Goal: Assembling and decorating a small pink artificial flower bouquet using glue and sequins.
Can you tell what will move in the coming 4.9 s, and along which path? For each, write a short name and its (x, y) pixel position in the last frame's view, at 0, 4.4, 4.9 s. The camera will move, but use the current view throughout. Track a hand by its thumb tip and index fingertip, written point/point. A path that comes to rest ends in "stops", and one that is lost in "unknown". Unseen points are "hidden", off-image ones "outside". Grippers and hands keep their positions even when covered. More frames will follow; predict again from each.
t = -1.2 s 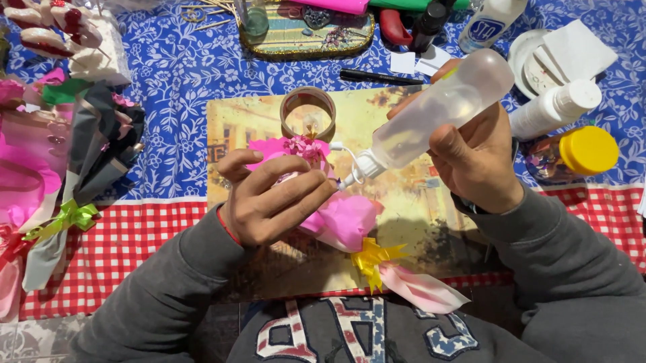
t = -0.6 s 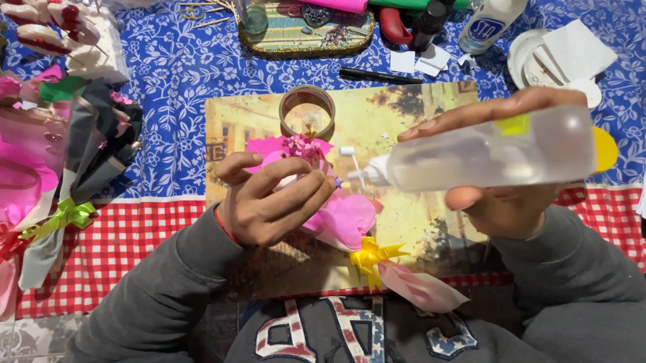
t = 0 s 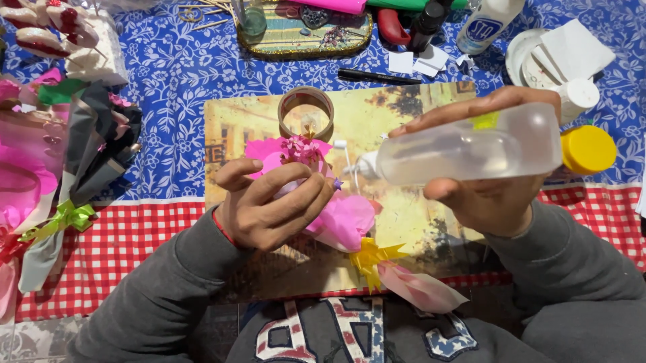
left hand: (312, 193)/(329, 186) (365, 123)/(364, 121) (360, 119)/(365, 117)

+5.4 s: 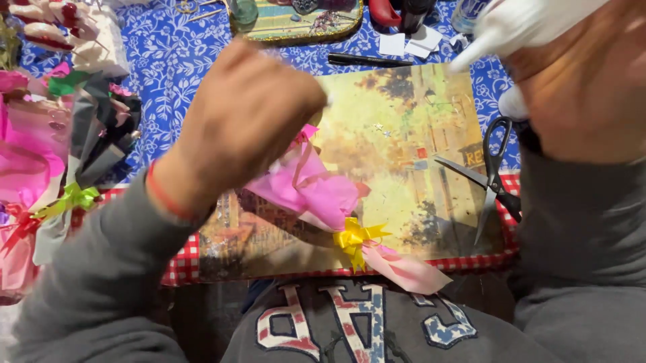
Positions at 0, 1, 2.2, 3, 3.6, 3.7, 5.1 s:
clear plastic glue bottle: (535, 18) (447, 98) (446, 135) (489, 83) (486, 83) (486, 83) (493, 96)
silver star sequin: hidden (318, 193) (278, 171) (272, 166) (300, 175) (300, 175) hidden
left hand: (320, 108)/(316, 104) (308, 223)/(304, 221) (274, 187)/(261, 180) (268, 163)/(244, 152) (301, 172)/(287, 153) (300, 171)/(286, 153) (282, 174)/(296, 171)
right hand: outside (443, 130)/(444, 67) (453, 153)/(427, 101) (537, 68)/(468, 42) (535, 70)/(465, 36) (532, 69)/(467, 40) (549, 79)/(467, 40)

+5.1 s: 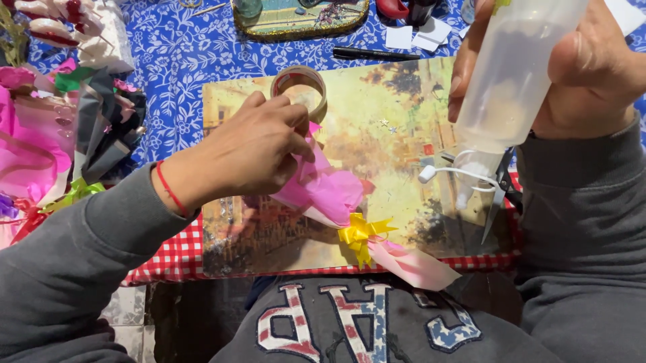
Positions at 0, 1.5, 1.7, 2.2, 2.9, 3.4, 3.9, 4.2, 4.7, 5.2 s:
clear plastic glue bottle: (510, 81) (537, 66) (523, 57) (508, 66) (491, 105) (504, 99) (455, 24) (480, 12) (480, 22) (488, 20)
silver star sequin: (384, 123) hidden hidden (341, 191) (352, 197) (350, 194) hidden hidden hidden hidden
left hand: (288, 166)/(302, 163) (376, 107)/(382, 102) (384, 75)/(378, 70) (315, 223)/(319, 212) (321, 231)/(325, 221) (323, 229)/(324, 216) (318, 131)/(301, 118) (304, 143)/(301, 121) (296, 140)/(297, 123) (297, 145)/(287, 127)
right hand: (572, 60)/(482, 22) (619, 30)/(509, 4) (607, 37)/(517, 17) (523, 100)/(490, 28) (469, 167)/(472, 59) (477, 162)/(488, 59) (414, 68)/outside (437, 53)/outside (450, 72)/(495, 11) (463, 75)/(503, 19)

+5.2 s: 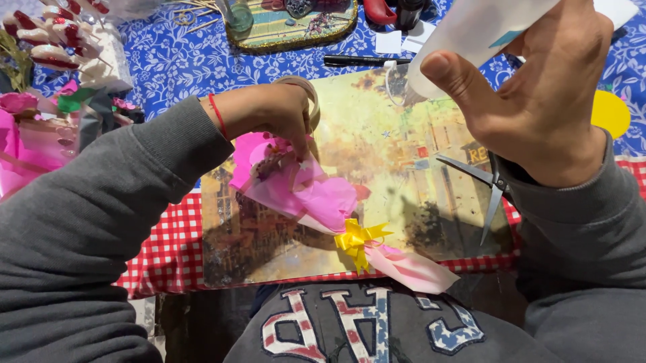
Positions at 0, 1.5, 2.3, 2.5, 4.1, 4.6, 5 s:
clear plastic glue bottle: (472, 32) (484, 33) (514, 27) (523, 29) (502, 37) (402, 117) (395, 125)
silver star sequin: (386, 134) (386, 134) (386, 134) hidden hidden (320, 223) (321, 223)
left hand: (301, 158)/(291, 141) (289, 157)/(307, 156) (349, 118)/(350, 119) (369, 128)/(376, 123) (109, 207)/(117, 196) (318, 240)/(318, 229) (307, 242)/(316, 237)
right hand: (452, 85)/(487, 31) (447, 78)/(496, 19) (479, 78)/(541, 32) (495, 75)/(575, 45) (485, 78)/outside (411, 132)/(392, 91) (391, 150)/(383, 105)

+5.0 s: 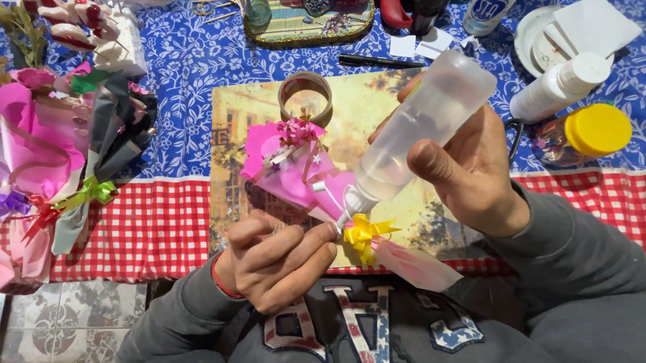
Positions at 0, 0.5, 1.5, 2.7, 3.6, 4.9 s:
clear plastic glue bottle: (422, 126) (438, 131) (431, 131) (428, 83) (444, 75) (445, 72)
silver star sequin: (336, 227) (339, 226) (342, 229) (234, 174) (265, 178) (270, 172)
left hand: (315, 242)/(327, 239) (315, 239)/(326, 240) (317, 237)/(331, 244) (229, 177)/(213, 185) (261, 181)/(253, 170) (266, 177)/(263, 161)
right hand: (419, 154)/(408, 103) (422, 171)/(417, 106) (416, 163)/(418, 104) (402, 114)/(444, 50) (414, 100)/(460, 30) (415, 101)/(462, 27)

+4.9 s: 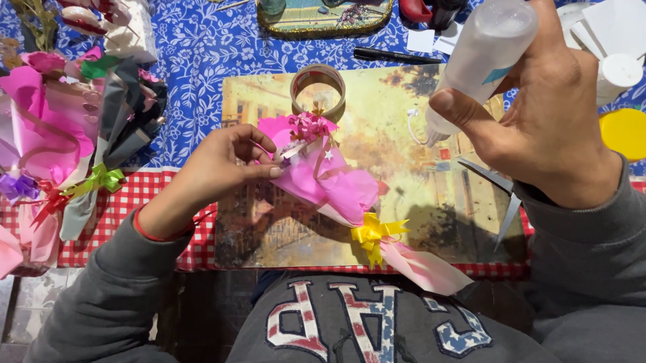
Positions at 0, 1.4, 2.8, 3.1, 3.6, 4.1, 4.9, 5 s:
clear plastic glue bottle: (479, 66) (493, 64) (504, 60) (521, 13) (517, 27) stops
purple star sequin: hidden hidden (282, 153) (282, 153) hidden hidden (317, 158) (315, 158)
silver star sequin: (328, 155) (328, 155) (328, 155) (328, 155) (331, 156) (328, 169) hidden hidden
silver star sequin: (283, 166) hidden (282, 166) (282, 166) (286, 167) (281, 180) hidden hidden
left hand: (277, 171)/(275, 155) (288, 155)/(275, 141) (289, 191)/(285, 169) (289, 189)/(284, 166) (279, 178)/(284, 161) (247, 173)/(276, 162) (314, 210)/(307, 121) (322, 201)/(311, 119)
right hand: (436, 99)/(489, 25) (443, 99)/(498, 26) (470, 81)/(509, 46) (479, 40)/(524, 12) (356, 241)/(372, 184) (337, 234)/(330, 184) (338, 226)/(339, 175) (338, 228)/(338, 175)

